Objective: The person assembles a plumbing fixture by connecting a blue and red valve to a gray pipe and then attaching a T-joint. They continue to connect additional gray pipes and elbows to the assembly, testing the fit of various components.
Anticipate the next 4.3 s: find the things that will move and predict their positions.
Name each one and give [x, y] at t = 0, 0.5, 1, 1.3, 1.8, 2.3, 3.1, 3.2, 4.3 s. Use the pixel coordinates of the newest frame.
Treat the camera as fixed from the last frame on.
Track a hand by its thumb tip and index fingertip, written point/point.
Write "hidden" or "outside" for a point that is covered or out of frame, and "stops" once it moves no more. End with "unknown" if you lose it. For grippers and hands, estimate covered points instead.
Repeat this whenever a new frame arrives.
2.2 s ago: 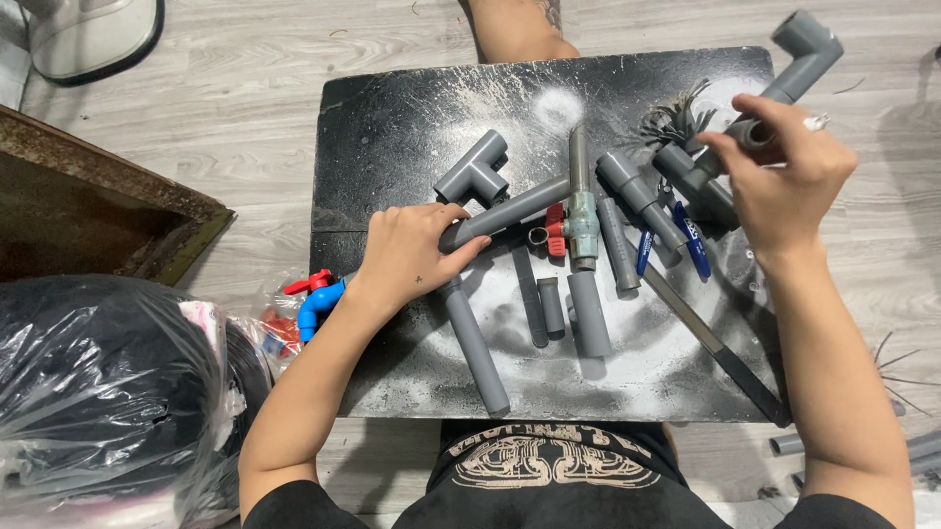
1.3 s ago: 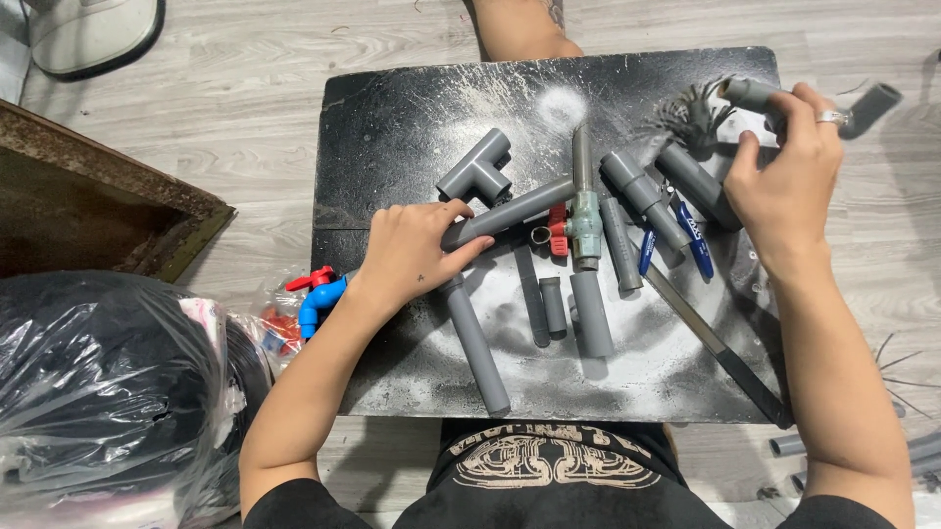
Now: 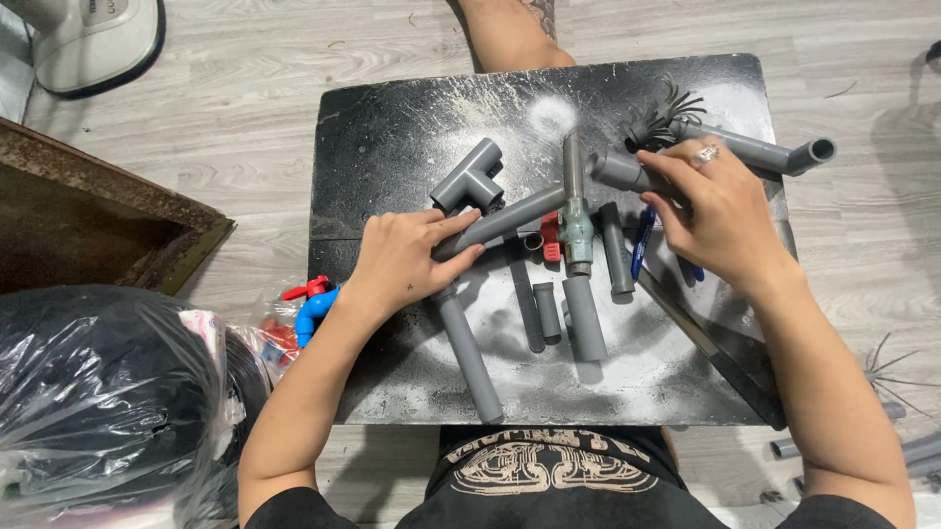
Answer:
gray stepped pipe with coupling: [640, 176] [627, 195] [628, 196] [630, 197] [633, 196] [634, 198] [632, 213] stops
straight gray pipe section: [509, 217] [518, 229] [520, 229] [519, 228] [519, 229] [515, 227] [512, 229] [512, 227] [514, 236]
left hand: [479, 246]/[476, 212] [487, 254]/[485, 220] [487, 255]/[485, 220] [488, 256]/[486, 221] [487, 258]/[478, 220] [482, 258]/[475, 239] [485, 253]/[480, 238] [483, 254]/[478, 241] [486, 259]/[488, 242]
right hand: [646, 193]/[643, 153] [649, 198]/[619, 171] [651, 204]/[620, 171] [651, 209]/[619, 174] [645, 212]/[627, 166] [639, 214]/[627, 172] [628, 202]/[621, 197] [634, 200]/[623, 192] [606, 245]/[591, 234]

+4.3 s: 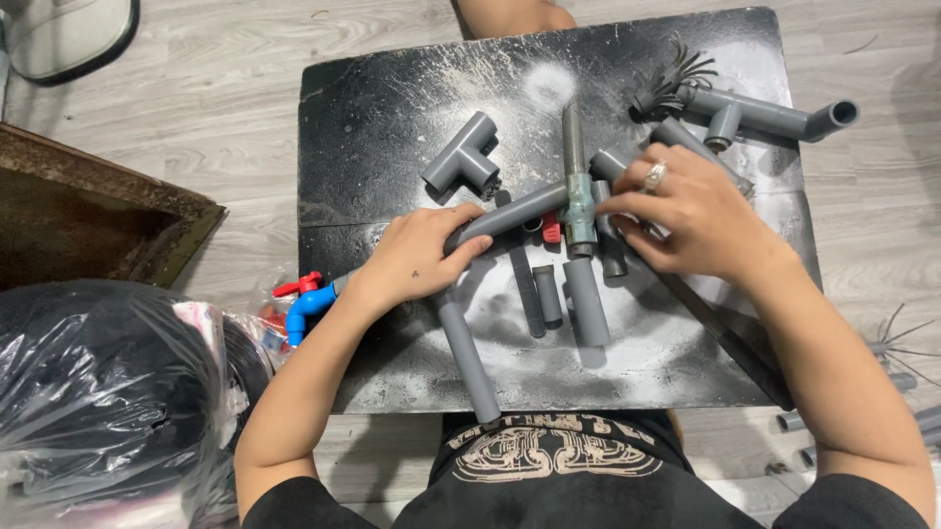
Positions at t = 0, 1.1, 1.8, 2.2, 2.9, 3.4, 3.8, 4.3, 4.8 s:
slim gray pipe with rimmed end: [609, 232] [663, 163] [639, 217] [660, 226] [660, 226] hidden hidden hidden hidden
short gray flanged tube: [547, 294] [547, 294] [547, 294] [552, 292] [606, 178] [595, 176] [578, 198] [590, 220] hidden
straight gray pipe section: [513, 215] [514, 212] [509, 212] [506, 212] [508, 209] [514, 210] [519, 220] [530, 233] [528, 240]
left hand: [484, 240]/[486, 222] [485, 239]/[489, 218] [480, 237]/[480, 220] [483, 234]/[481, 217] [485, 234]/[482, 214] [489, 234]/[486, 214] [492, 245]/[491, 222] [499, 259]/[501, 231] [507, 256]/[507, 227]
right hand: [611, 221]/[595, 211] [658, 169]/[686, 116] [591, 215]/[594, 201] [550, 333]/[548, 290] [625, 172]/[641, 142] [617, 171]/[628, 155] [584, 209]/[579, 178] [588, 209]/[569, 202] [558, 151]/[540, 246]

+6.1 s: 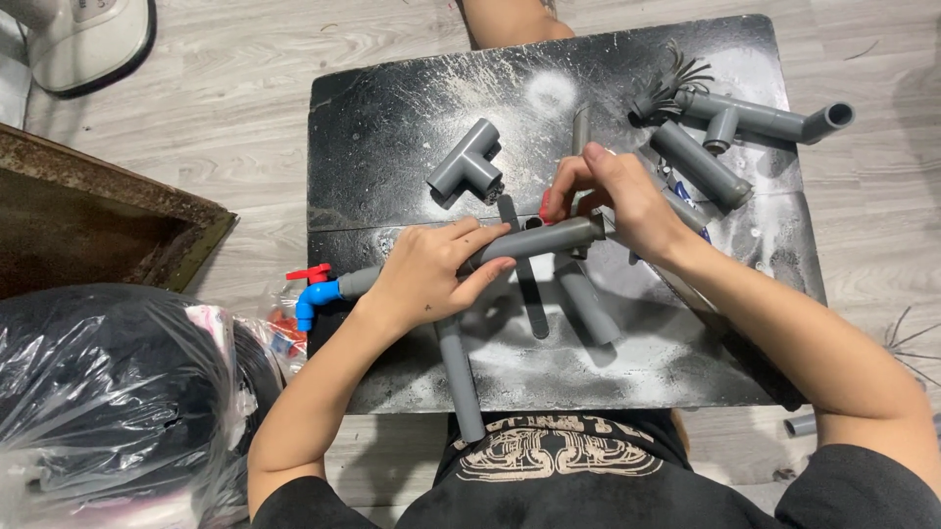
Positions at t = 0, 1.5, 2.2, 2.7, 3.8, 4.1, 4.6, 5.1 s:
gray pipe assembly with blue and red tap: [428, 279] [417, 272] [415, 271] [409, 272] [417, 261] stops
gray pipe with tee and elbow: [763, 119] [693, 180] [686, 175] [678, 175] [800, 115] [792, 120] [791, 126] [777, 131]
short gray flanged tube: [597, 226] [582, 202] [577, 204] [574, 202] [650, 127] [641, 124] [640, 116] [640, 130]
straight gray pipe section: [535, 241] [518, 224] [513, 226] [511, 225] stops
left hand: [508, 259]/[510, 228] [491, 247]/[490, 221] [489, 247]/[490, 220] [486, 247]/[485, 222] [495, 234]/[490, 212] [495, 234]/[492, 211] [494, 237]/[491, 213] [498, 243]/[491, 205]
right hand: [591, 147]/[550, 218] [630, 211]/[595, 178] [609, 219]/[585, 183] [592, 206]/[577, 182] [678, 141]/[689, 109] [665, 137]/[683, 112] [652, 128]/[655, 99] [656, 144]/[666, 113]

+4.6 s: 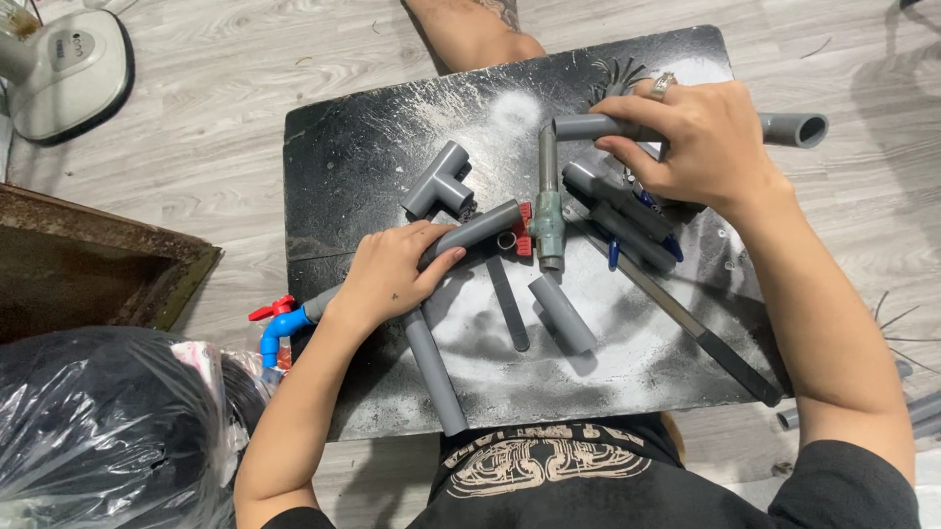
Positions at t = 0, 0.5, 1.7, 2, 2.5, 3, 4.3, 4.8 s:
gray pipe with tee and elbow: [720, 128] [711, 133] [687, 148] [684, 153] [724, 138] [742, 151] [717, 152] [736, 166]
short gray flanged tube: [587, 126] [587, 140] [564, 165] [560, 176] [596, 132] [612, 135] [588, 132] [600, 153]
left hand: [459, 251]/[457, 228] [463, 256]/[456, 220] [447, 235]/[436, 212] [448, 235]/[444, 209] [438, 223]/[425, 192] [465, 249]/[459, 214] [463, 248]/[455, 222] [461, 247]/[453, 227]
right hand: [598, 137]/[599, 110] [605, 151]/[611, 122] [586, 175]/[589, 148] [583, 185]/[584, 158] [617, 147]/[627, 125] [632, 144]/[638, 131] [609, 148]/[615, 123] [618, 152]/[634, 145]

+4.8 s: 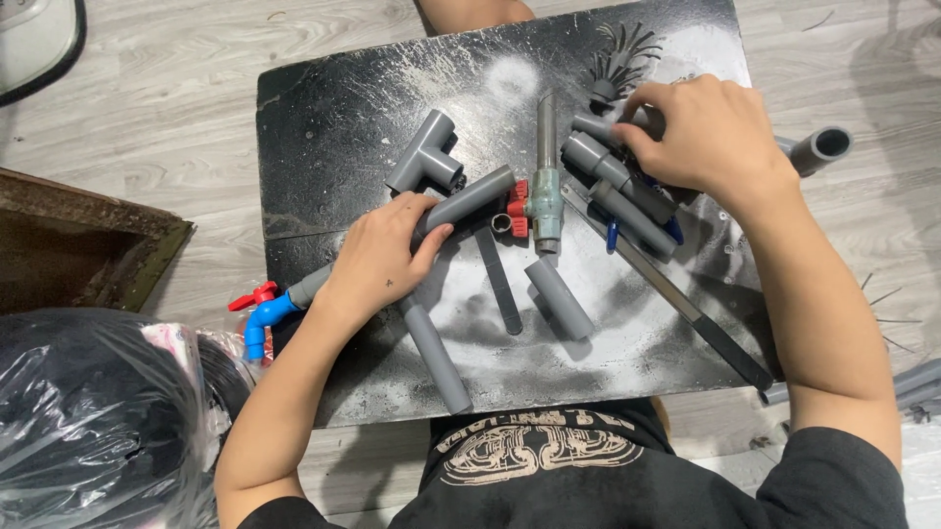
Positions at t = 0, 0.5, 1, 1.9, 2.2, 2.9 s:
gray pipe with tee and elbow: [738, 145] [761, 148] [643, 189] [684, 138] [736, 120] [765, 137]
straight gray pipe section: [468, 200] [468, 200] [484, 233] [517, 163] [582, 84] [576, 106]
left hand: [446, 227]/[438, 205] [450, 226]/[440, 205] [463, 256]/[458, 227] [456, 237]/[440, 188] [456, 237]/[451, 193] [423, 252]/[442, 197]
right hand: [615, 127]/[632, 119] [656, 152]/[696, 134] [529, 237]/[507, 198] [584, 161]/[561, 149] [620, 116]/[634, 90] [680, 149]/[705, 123]

